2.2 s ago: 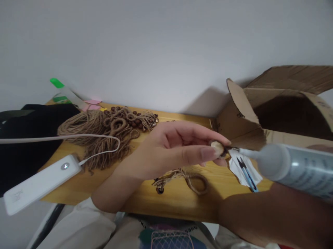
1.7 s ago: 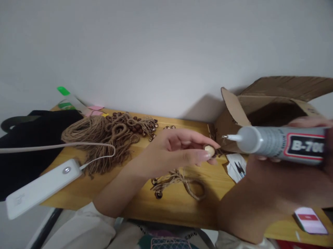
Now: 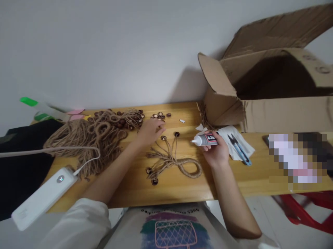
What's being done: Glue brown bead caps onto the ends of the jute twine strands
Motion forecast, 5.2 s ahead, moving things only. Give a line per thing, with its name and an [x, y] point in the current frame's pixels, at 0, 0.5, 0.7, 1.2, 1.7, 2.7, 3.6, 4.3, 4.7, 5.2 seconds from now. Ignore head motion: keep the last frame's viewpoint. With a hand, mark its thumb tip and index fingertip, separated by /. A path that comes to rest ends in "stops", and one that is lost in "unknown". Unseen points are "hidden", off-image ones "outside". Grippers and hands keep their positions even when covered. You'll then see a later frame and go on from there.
B-7000 glue tube: [207, 140] [209, 139] [210, 140] [214, 152] [213, 157] [211, 153] [212, 155] [209, 152] [197, 138] [190, 128]
small white glue cap: [182, 121] [184, 122] [184, 123] [180, 148] [174, 156] [174, 151] [172, 150] [171, 149] [170, 130] [174, 118]
left hand: [164, 129]/[166, 126] [183, 122]/[183, 123] [184, 124]/[184, 124] [181, 147]/[178, 144] [171, 158]/[172, 155] [169, 154]/[170, 149] [168, 153]/[170, 149] [169, 150]/[168, 147] [149, 133]/[149, 129] [148, 137]/[150, 133]
right hand: [212, 129]/[207, 134] [212, 130]/[208, 134] [216, 131]/[211, 136] [224, 140]/[212, 142] [224, 146]/[212, 148] [220, 143]/[209, 145] [226, 144]/[215, 148] [221, 142]/[210, 144] [206, 132]/[198, 134] [186, 134]/[188, 131]

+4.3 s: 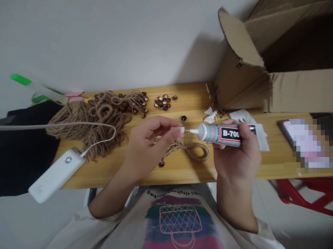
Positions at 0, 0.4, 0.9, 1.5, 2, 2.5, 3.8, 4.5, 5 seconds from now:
B-7000 glue tube: [224, 134] [208, 120] [199, 111] [197, 114] stops
small white glue cap: [181, 130] [177, 113] [182, 100] [185, 98] stops
looped jute twine tassel: [181, 147] [181, 147] [181, 147] [181, 147] [181, 147] [171, 148] stops
left hand: [181, 129]/[179, 126] [155, 113]/[155, 109] [153, 120]/[154, 116] [154, 124]/[156, 117] [156, 124]/[156, 120] [155, 122]/[155, 118] [158, 120]/[160, 116] [158, 122]/[161, 118] [159, 122]/[162, 119]
right hand: [242, 122]/[227, 124] [222, 112]/[211, 115] [195, 116]/[196, 114] [201, 129]/[205, 126] [180, 113]/[180, 113] [165, 128]/[165, 129] [170, 134]/[168, 134] [171, 136]/[167, 134] [168, 132]/[166, 131]

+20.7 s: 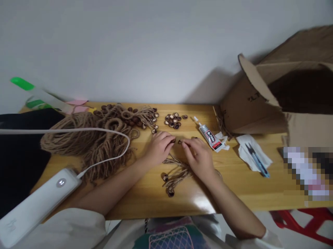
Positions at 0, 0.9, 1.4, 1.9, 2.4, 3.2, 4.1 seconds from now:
right hand: [185, 144]/[180, 143] [183, 143]/[181, 143] [184, 142]/[183, 144] [185, 140]/[183, 142] [184, 143]/[182, 138] [182, 144]/[183, 142] [193, 138]/[189, 140]

